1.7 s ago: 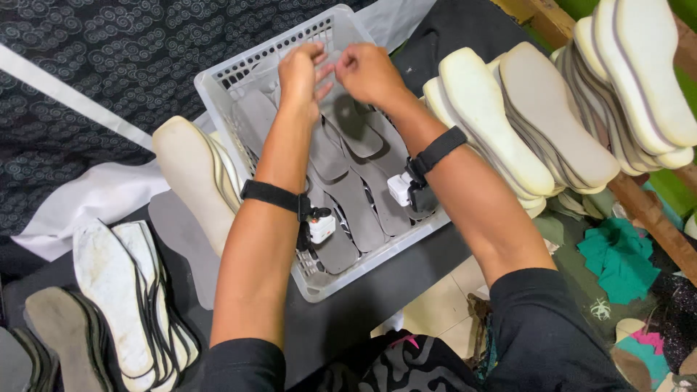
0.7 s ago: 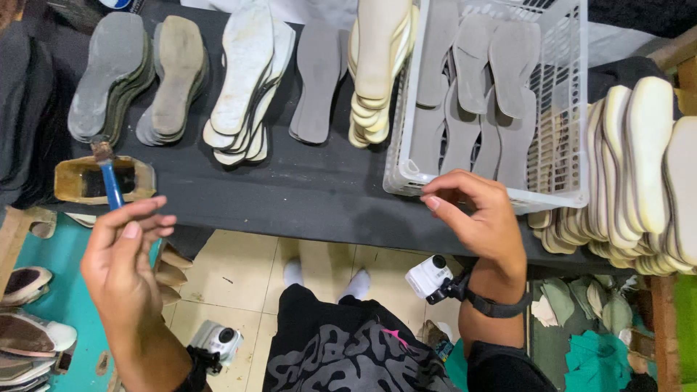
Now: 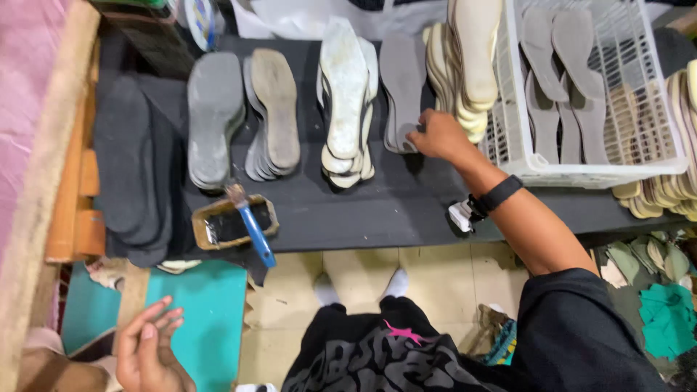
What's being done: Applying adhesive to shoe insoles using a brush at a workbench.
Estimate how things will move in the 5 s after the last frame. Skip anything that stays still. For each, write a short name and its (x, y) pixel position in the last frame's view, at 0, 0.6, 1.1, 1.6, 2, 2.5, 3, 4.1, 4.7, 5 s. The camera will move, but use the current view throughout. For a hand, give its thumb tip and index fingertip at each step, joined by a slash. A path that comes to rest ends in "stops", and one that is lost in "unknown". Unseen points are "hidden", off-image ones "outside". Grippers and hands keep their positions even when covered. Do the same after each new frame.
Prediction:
gray insole: (403, 89) (392, 93) (217, 146) (154, 295) (159, 307) (161, 311) (170, 303) (187, 279) (218, 251) (277, 229)
blue-handled glue brush: (251, 225) (251, 225) (251, 225) (251, 225) (251, 225) (243, 205) (249, 234) (276, 195) (302, 174) (332, 181)
left hand: (150, 328)/(153, 311) (155, 291)/(163, 276) (186, 239)/(184, 205) (149, 287)/(169, 257) (145, 305)/(175, 275) (155, 304)/(178, 282) (164, 297)/(189, 277) (141, 293)/(204, 248) (174, 253)/(234, 221) (242, 219)/(300, 216)
right hand: (409, 134)/(421, 120) (392, 139)/(417, 119) (293, 228)/(303, 191) (238, 326)/(223, 284) (259, 255)/(218, 256) (243, 233)/(236, 230) (239, 246)/(234, 238) (277, 189)/(273, 187) (299, 179)/(297, 167) (324, 187)/(320, 177)

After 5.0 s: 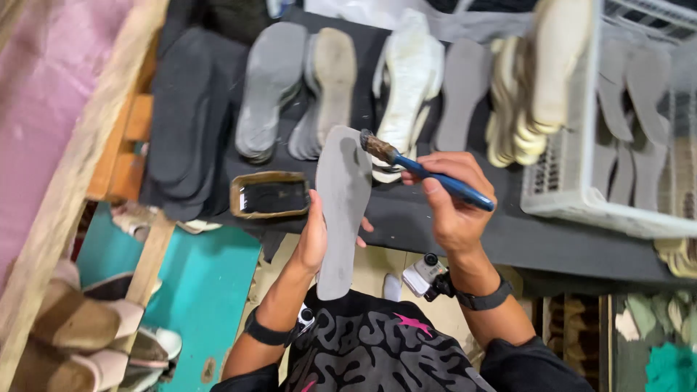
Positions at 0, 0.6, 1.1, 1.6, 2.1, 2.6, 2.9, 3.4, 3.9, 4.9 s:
gray insole: (342, 209) (457, 227) (512, 240) (525, 260) (511, 264) (509, 265) (505, 259) (511, 249) (514, 246) (524, 241)
blue-handled glue brush: (425, 172) (532, 213) (627, 247) (627, 277) (602, 312) (596, 291) (590, 309) (577, 315) (576, 315) (588, 316)
left hand: (310, 192)/(363, 200) (443, 199)/(471, 221) (496, 218)/(522, 238) (506, 241)/(534, 253) (494, 246)/(517, 246) (494, 244)/(517, 241) (494, 244)/(510, 240) (500, 236)/(519, 232) (499, 235)/(521, 231) (511, 230)/(530, 221)
right hand: (430, 177)/(428, 166) (545, 222)/(567, 214) (646, 260)/(670, 256) (651, 294)/(669, 289) (633, 330)/(652, 326) (623, 316)/(647, 310) (613, 330)/(627, 329) (604, 337)/(616, 333) (602, 338)/(616, 335) (614, 341)/(627, 338)

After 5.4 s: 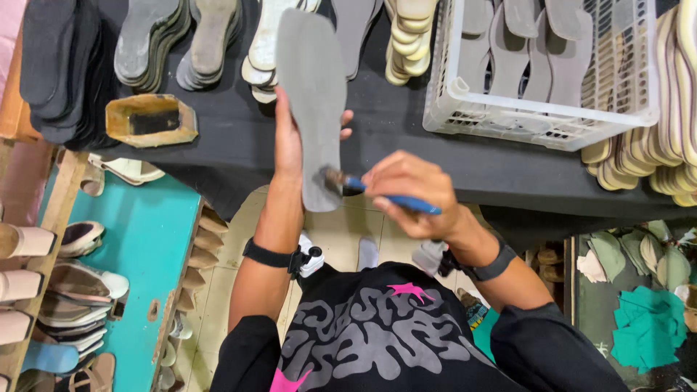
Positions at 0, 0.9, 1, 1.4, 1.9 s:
gray insole: (315, 109) (337, 101) (338, 102) (322, 96) (291, 91)
blue-handled glue brush: (380, 193) (415, 182) (397, 180) (405, 222) (381, 216)
left hand: (273, 88)/(329, 86) (294, 83)/(355, 84) (294, 81)/(357, 85) (278, 81)/(336, 72) (245, 89)/(300, 66)
right hand: (368, 208)/(368, 202) (401, 188)/(405, 180) (392, 187)/(393, 179) (396, 230)/(395, 222) (375, 222)/(374, 216)

